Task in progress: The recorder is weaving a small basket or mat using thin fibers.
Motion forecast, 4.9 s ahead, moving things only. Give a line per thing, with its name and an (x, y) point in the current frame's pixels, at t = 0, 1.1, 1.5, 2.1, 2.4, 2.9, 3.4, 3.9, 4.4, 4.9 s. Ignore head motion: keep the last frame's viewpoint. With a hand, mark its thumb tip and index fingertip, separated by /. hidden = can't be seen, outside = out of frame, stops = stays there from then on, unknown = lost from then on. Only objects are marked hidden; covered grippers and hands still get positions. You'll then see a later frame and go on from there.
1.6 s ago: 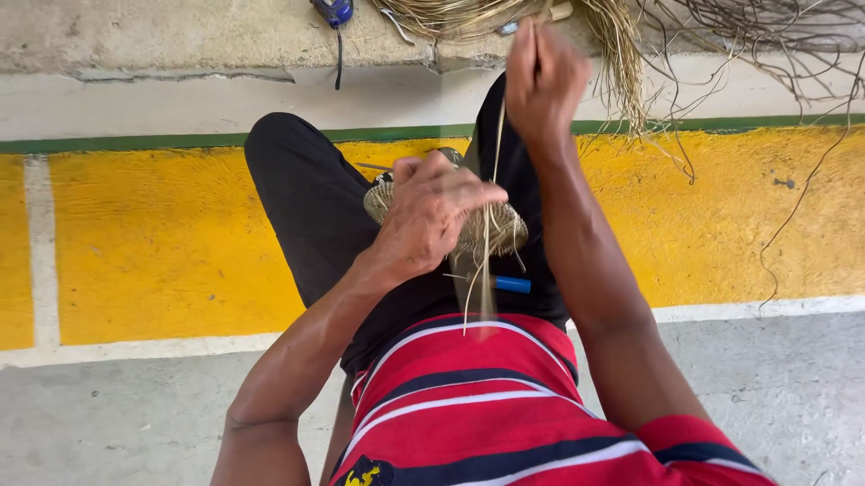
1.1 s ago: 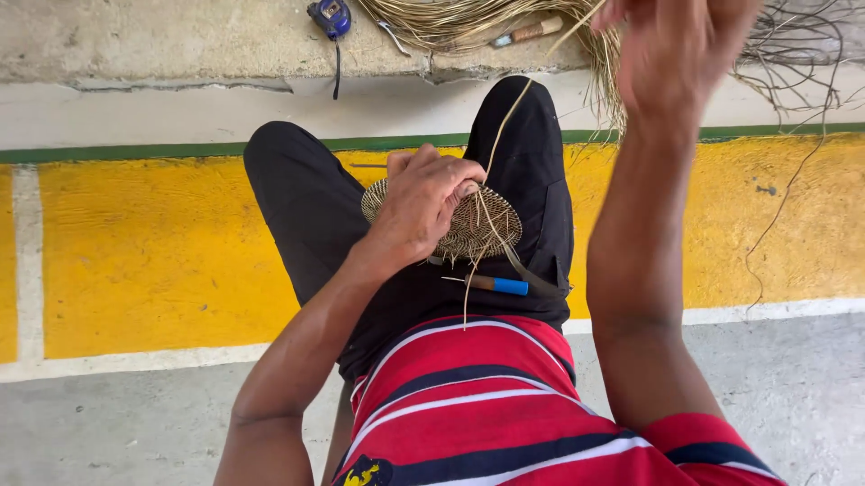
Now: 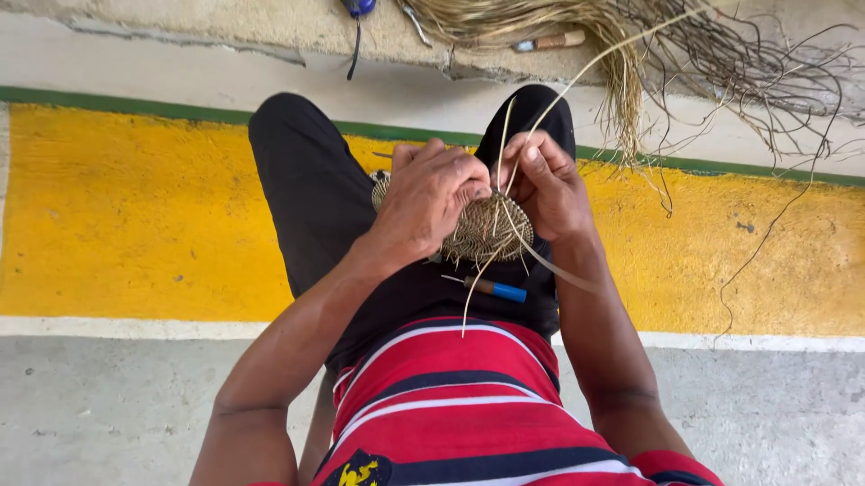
long pale fiber strand: (518, 159) (507, 158) (543, 92) (535, 169) (541, 200) (541, 210) (540, 209) (541, 223) (546, 200) (558, 147)
left hand: (490, 187)/(484, 183) (492, 193)/(523, 184) (485, 181)/(522, 171) (492, 166)/(491, 155) (487, 172)/(486, 169) (485, 181)/(484, 177) (487, 188)/(485, 181) (497, 195)/(499, 188) (487, 201)/(514, 186) (488, 198)/(512, 185)
right hand: (529, 147)/(512, 149) (521, 94)/(512, 111) (594, 29)/(597, 20) (520, 182)/(534, 168) (503, 195)/(517, 188) (498, 204)/(512, 198) (500, 203)/(515, 191) (528, 155)/(517, 164) (529, 189)/(522, 190) (557, 54)/(537, 94)

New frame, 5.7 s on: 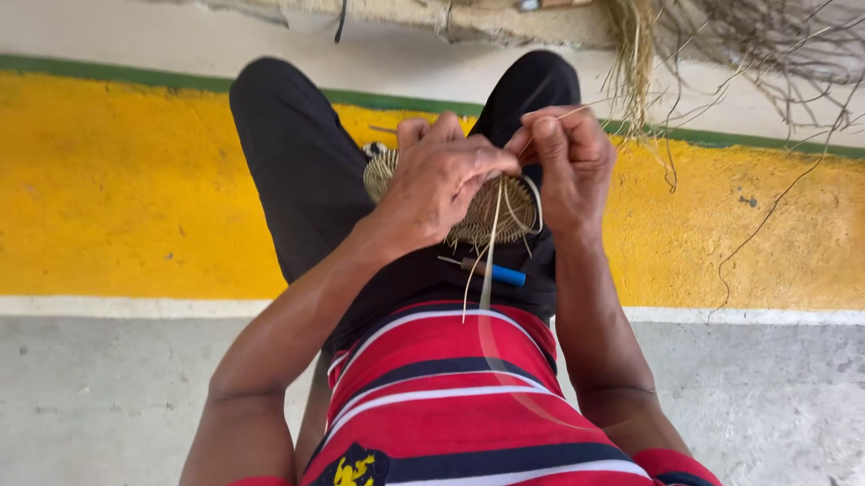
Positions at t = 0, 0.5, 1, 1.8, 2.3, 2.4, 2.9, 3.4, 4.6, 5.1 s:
long pale fiber strand: (522, 151) (537, 135) (492, 197) (514, 139) (527, 92) (519, 94) (547, 177) (539, 176) (538, 170) (544, 185)
left hand: (489, 178)/(515, 170) (485, 173)/(504, 157) (483, 184)/(509, 170) (483, 187)/(508, 173) (492, 173)/(512, 164) (488, 170)/(509, 162) (482, 157)/(497, 134) (482, 152)/(483, 150) (496, 164)/(494, 161) (495, 175)/(493, 171)
right hand: (540, 118)/(527, 120) outside (504, 169)/(499, 161) (532, 104)/(523, 120) outside (577, 100)/(603, 62) (508, 168)/(521, 169) (497, 166)/(507, 164) (513, 178)/(510, 163) (531, 140)/(529, 137)

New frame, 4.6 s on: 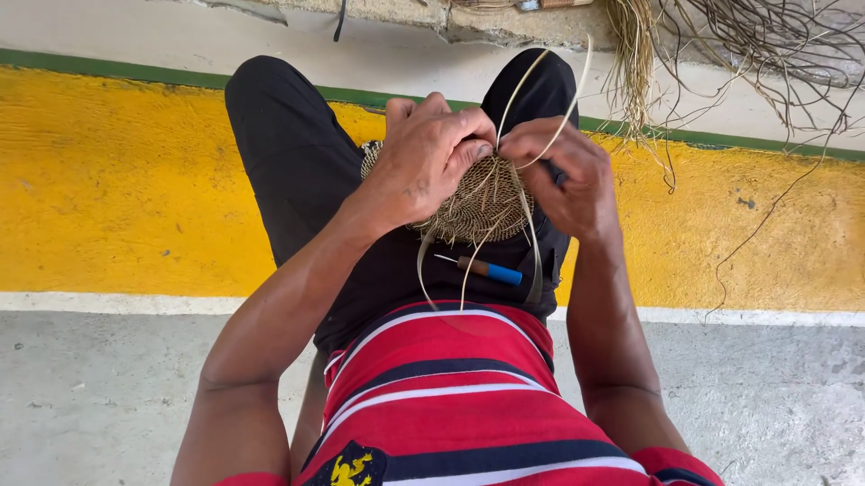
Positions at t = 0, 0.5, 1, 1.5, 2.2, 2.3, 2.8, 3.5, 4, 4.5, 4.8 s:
long pale fiber strand: (535, 159) (540, 174) (533, 160) (559, 116) (502, 118) (508, 184) (528, 118) (518, 165) (513, 134) (512, 89) (539, 174)
left hand: (492, 151)/(491, 149) (492, 163)/(490, 158) (477, 169)/(507, 158) (479, 173)/(504, 160) (481, 174)/(509, 163) (484, 173)/(512, 163) (483, 177)/(506, 170) (473, 183)/(510, 164) (470, 185)/(503, 170) (470, 168)/(501, 156) (475, 164)/(499, 144)
right hand: (509, 167)/(506, 151) (529, 128)/(527, 124) (531, 133)/(525, 132) (554, 36)/(533, 73) (530, 67)/(512, 67) (536, 109)/(526, 112) outside (499, 165)/(492, 162) (509, 115)/(504, 120) outside (505, 178)/(520, 160)

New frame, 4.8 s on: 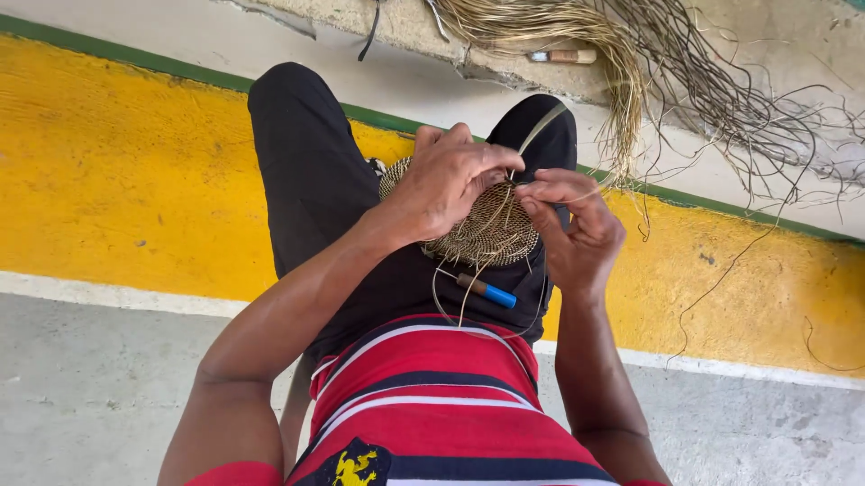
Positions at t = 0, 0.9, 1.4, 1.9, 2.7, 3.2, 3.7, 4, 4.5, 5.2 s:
long pale fiber strand: (557, 201) (549, 203) (552, 207) (547, 213) (549, 222) (527, 151) (532, 216) (519, 144) (542, 186) (534, 206)
left hand: (493, 186)/(519, 170) (497, 173)/(494, 170) (501, 175)/(494, 168) (495, 178)/(493, 176) (502, 195)/(515, 188) (492, 211)/(527, 210) (493, 205)/(525, 203) (499, 204)/(529, 201) (504, 214)/(532, 212) (494, 211)/(536, 198)
right hand: (523, 201)/(541, 186) (508, 188)/(521, 188) (507, 189)/(521, 188) (507, 190)/(521, 187) (528, 183)/(534, 187) (583, 96)/(572, 125) (547, 147)/(535, 153) (618, 27)/(582, 39) (619, 83)/(593, 91) (516, 202)/(504, 195)

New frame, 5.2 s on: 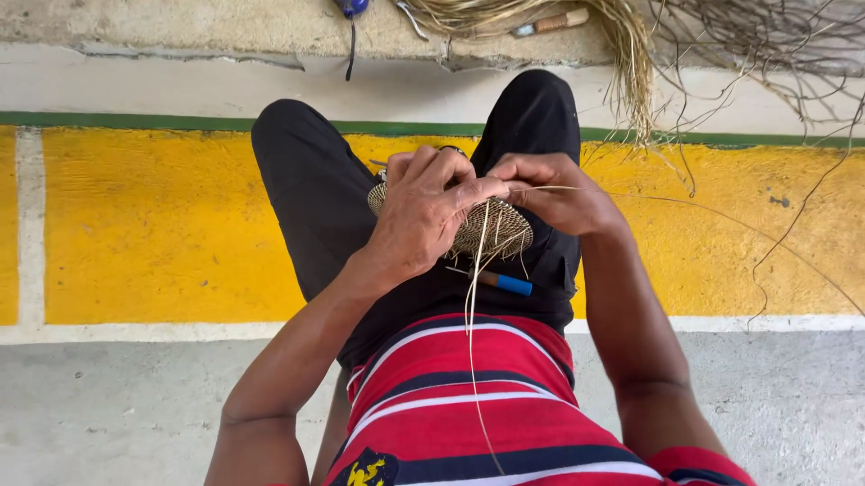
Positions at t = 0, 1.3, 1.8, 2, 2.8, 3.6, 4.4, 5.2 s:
long pale fiber strand: (520, 189) hidden (550, 201) (554, 201) (547, 200) (510, 133) (520, 117) (518, 164)
left hand: (474, 205)/(508, 185) (478, 185)/(500, 174) (472, 175)/(477, 166) (473, 176)/(476, 167) (477, 190)/(484, 184) (474, 203)/(502, 192) (491, 206)/(518, 199) (487, 190)/(496, 170)

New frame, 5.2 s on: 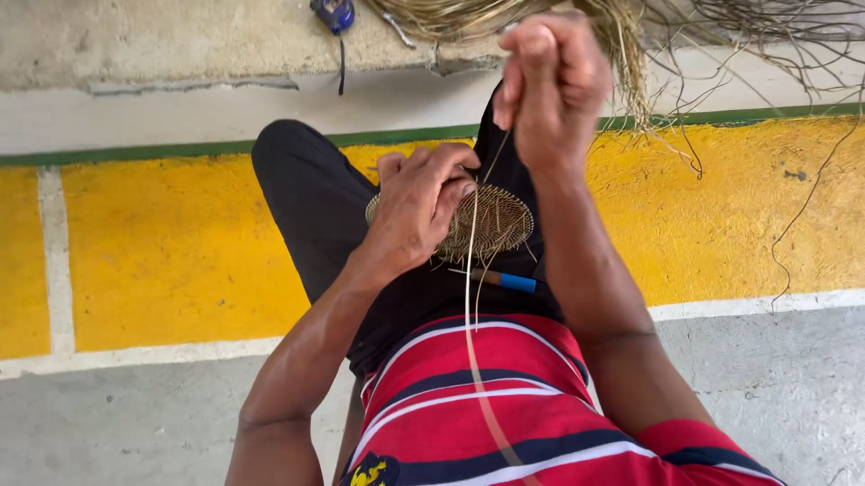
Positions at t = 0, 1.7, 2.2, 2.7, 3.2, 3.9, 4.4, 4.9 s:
long pale fiber strand: (492, 162) hidden (527, 175) (526, 174) (515, 170) (524, 170) (528, 196) (548, 105)
left hand: (468, 191)/(474, 171) (461, 177)/(484, 161) (446, 170)/(465, 144) (452, 169)/(466, 147) (454, 170)/(465, 150) (460, 180)/(468, 172) (464, 192)/(481, 175) (466, 207)/(492, 192)

